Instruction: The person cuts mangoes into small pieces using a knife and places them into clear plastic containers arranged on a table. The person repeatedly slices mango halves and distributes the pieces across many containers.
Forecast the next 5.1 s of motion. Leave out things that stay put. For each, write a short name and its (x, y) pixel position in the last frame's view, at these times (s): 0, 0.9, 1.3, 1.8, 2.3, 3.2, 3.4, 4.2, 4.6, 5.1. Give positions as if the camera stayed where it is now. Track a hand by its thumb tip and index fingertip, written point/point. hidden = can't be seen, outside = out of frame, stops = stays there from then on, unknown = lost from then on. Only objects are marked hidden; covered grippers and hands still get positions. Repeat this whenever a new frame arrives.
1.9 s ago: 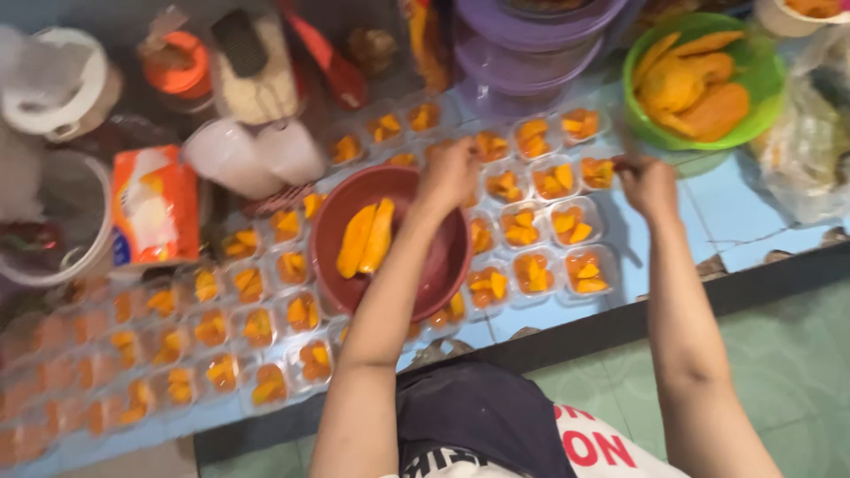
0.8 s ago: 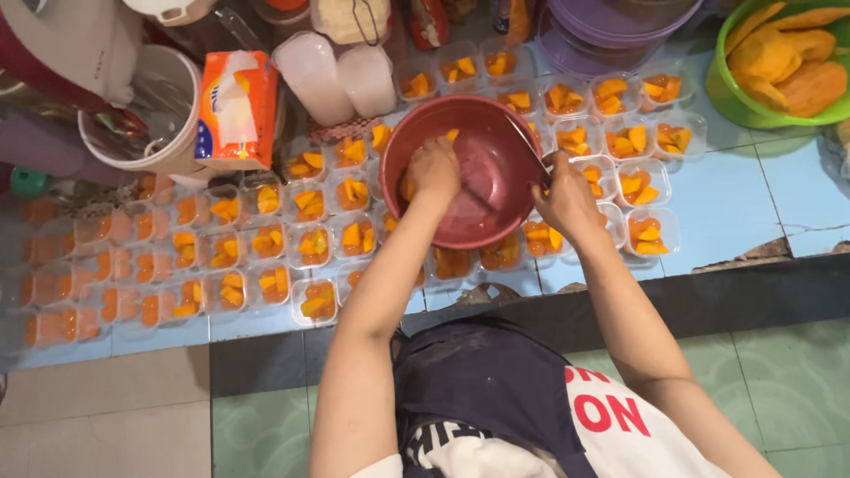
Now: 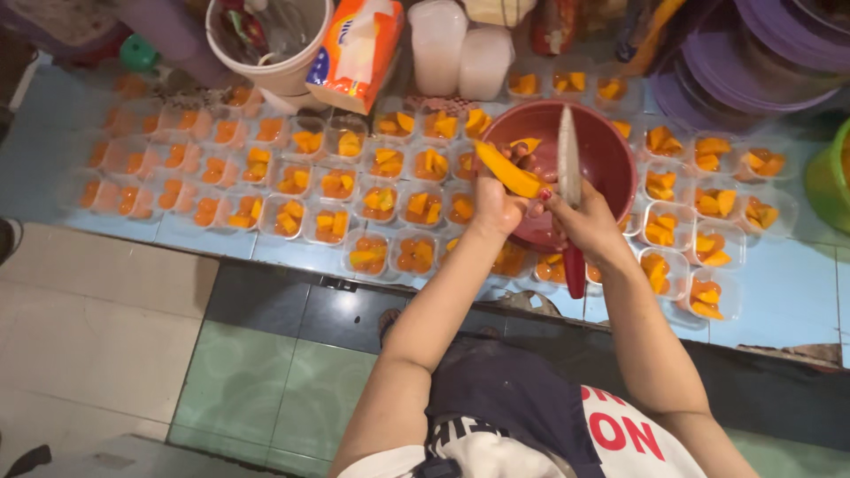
red-handled knife: (571, 199) (342, 196) (269, 203) (259, 187) (262, 126) (224, 99) (222, 128) (261, 140) (257, 125) (208, 132)
long mango slice: (509, 170) (316, 218) (249, 224) (237, 211) (204, 189) (146, 130) (164, 131) (223, 146) (201, 142) (195, 139)
left hand: (491, 149)/(506, 154) (355, 214)/(372, 184) (288, 217)/(299, 197) (260, 193)/(274, 178) (196, 177)/(218, 161) (169, 125)/(200, 114) (184, 131)/(215, 117) (244, 140)/(264, 129) (209, 123)/(243, 121) (204, 119)/(239, 118)
right hand: (547, 194)/(550, 184) (347, 197)/(351, 169) (272, 203)/(277, 176) (257, 182)/(265, 160) (258, 122)/(274, 108) (214, 121)/(220, 94) (225, 133)/(235, 110) (254, 137)/(271, 113) (256, 125)/(271, 98) (210, 135)/(225, 117)

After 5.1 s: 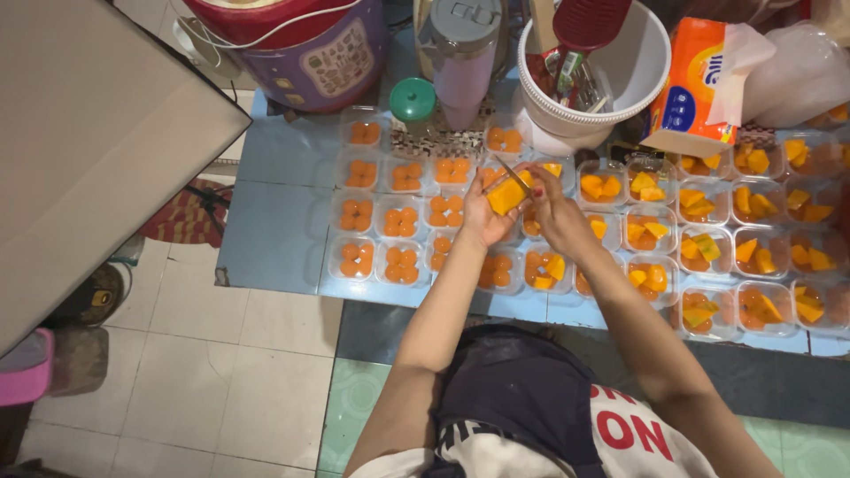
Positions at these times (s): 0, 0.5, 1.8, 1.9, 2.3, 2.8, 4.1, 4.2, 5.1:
red-handled knife: (523, 185) (507, 189) (495, 194) (494, 193) (506, 161) (531, 158) hidden hidden outside
long mango slice: (507, 193) (495, 195) (485, 193) (487, 193) (490, 174) (492, 199) hidden hidden hidden
left hand: (479, 167)/(526, 165) (469, 173)/(508, 168) (452, 160)/(509, 154) (457, 164)/(512, 157) (461, 150)/(499, 141) (481, 163)/(498, 165) outside outside outside/(843, 184)
right hand: (540, 190)/(538, 168) (517, 198)/(520, 171) (502, 196)/(504, 179) (503, 196)/(507, 176) (510, 170)/(513, 140) (540, 170)/(544, 143) outside outside outside

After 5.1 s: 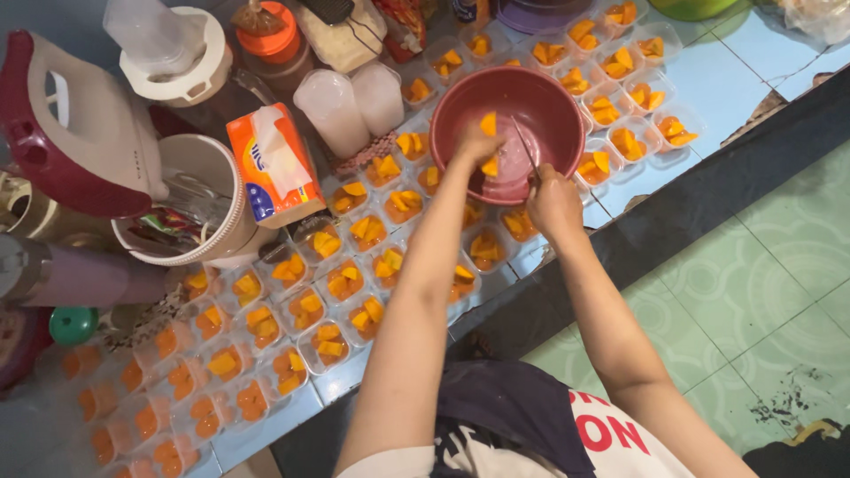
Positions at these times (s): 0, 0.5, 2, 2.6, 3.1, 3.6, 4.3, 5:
red-handled knife: (530, 158) (486, 186) (232, 343) (197, 368) (218, 332) (185, 333) (201, 328) (192, 338)
shorter mango slice: (489, 143) (426, 219) (226, 392) (218, 368) (237, 340) (205, 345) (219, 330) (210, 334)
left hand: (502, 142)/(490, 130) (434, 220)/(436, 195) (219, 382)/(227, 366) (199, 361)/(217, 341) (219, 331)/(237, 318) (201, 347)/(204, 321) (216, 331)/(218, 310) (158, 325)/(201, 298)
right hand: (533, 178)/(538, 178) (487, 190)/(479, 175) (216, 340)/(234, 327) (193, 371)/(193, 347) (219, 333)/(216, 312) (178, 332)/(188, 314) (208, 329)/(208, 308) (189, 337)/(196, 321)

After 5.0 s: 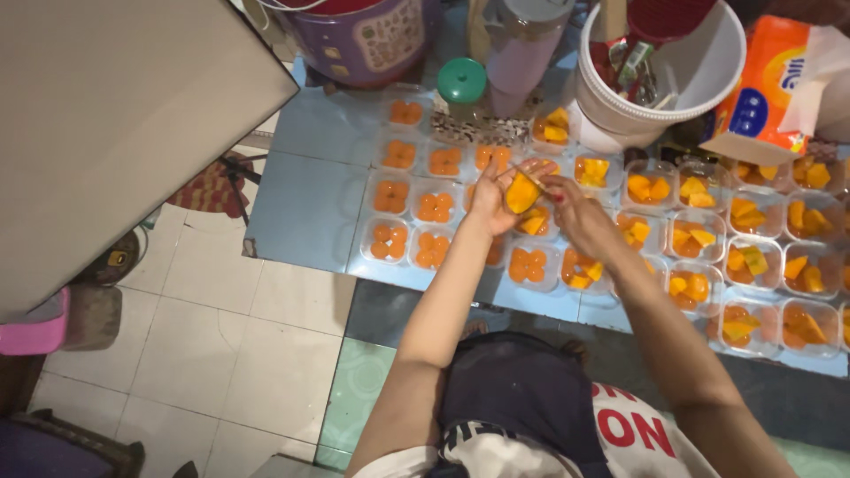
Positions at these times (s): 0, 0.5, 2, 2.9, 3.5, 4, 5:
red-handled knife: (545, 191) (535, 224) (507, 267) (521, 235) (600, 251) (472, 199) (542, 195)
shorter mango slice: (521, 194) (518, 224) (495, 259) (457, 236) (449, 216) (449, 235) (487, 255)
left hand: (493, 154)/(540, 161) (483, 179)/(546, 190) (452, 209)/(519, 222) (460, 221)/(468, 195) (443, 192)/(452, 178) (440, 233)/(437, 207) (466, 233)/(463, 217)
right hand: (559, 191)/(550, 179) (543, 230)/(542, 211) (516, 272)/(516, 253) (529, 215)/(509, 210) (609, 230)/(581, 225) (476, 230)/(470, 207) (510, 180)/(506, 170)

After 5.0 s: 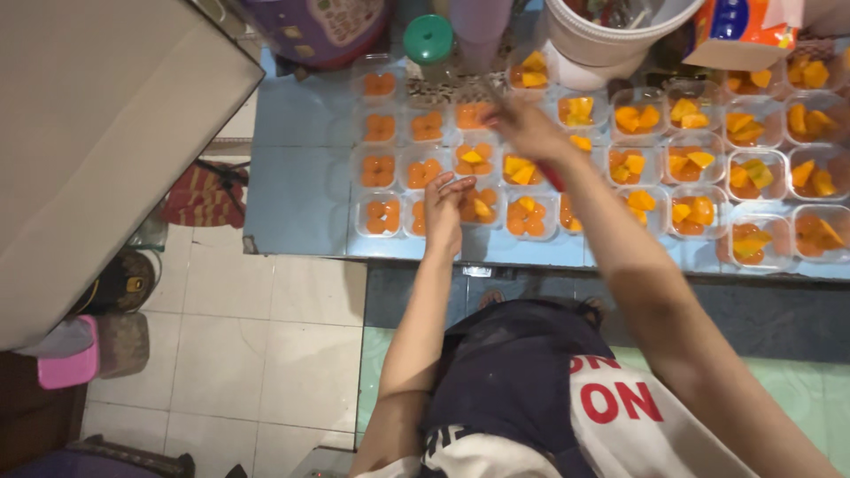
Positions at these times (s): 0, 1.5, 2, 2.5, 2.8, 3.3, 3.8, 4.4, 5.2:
red-handled knife: (525, 135) outside outside outside outside outside outside hidden hidden
left hand: (456, 189)/(451, 174) (806, 179)/(810, 172) (848, 134)/outside outside outside outside outside (809, 137)/(807, 129) (423, 230)/(415, 222)
right hand: (490, 125)/(484, 116) outside outside unknown

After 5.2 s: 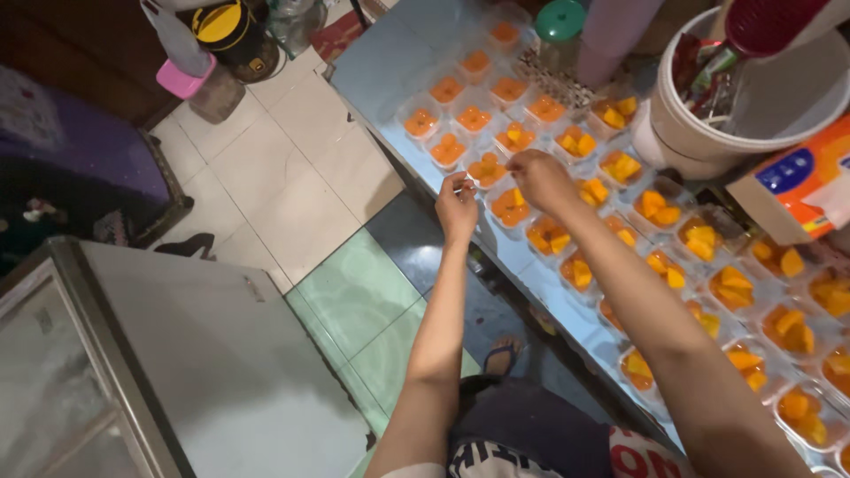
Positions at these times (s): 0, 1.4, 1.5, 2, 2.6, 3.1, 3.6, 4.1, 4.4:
small mango chunk: hidden (799, 304) outside outside hidden hidden hidden hidden hidden
left hand: (466, 189)/(465, 178) (708, 258)/(714, 249) (760, 294)/(767, 286) outside outside outside outside (690, 248)/(691, 241) (524, 193)/(522, 188)
right hand: (517, 177)/(511, 169) (786, 306)/(810, 304) outside outside outside outside outside (722, 275)/(713, 263) (554, 170)/(548, 164)

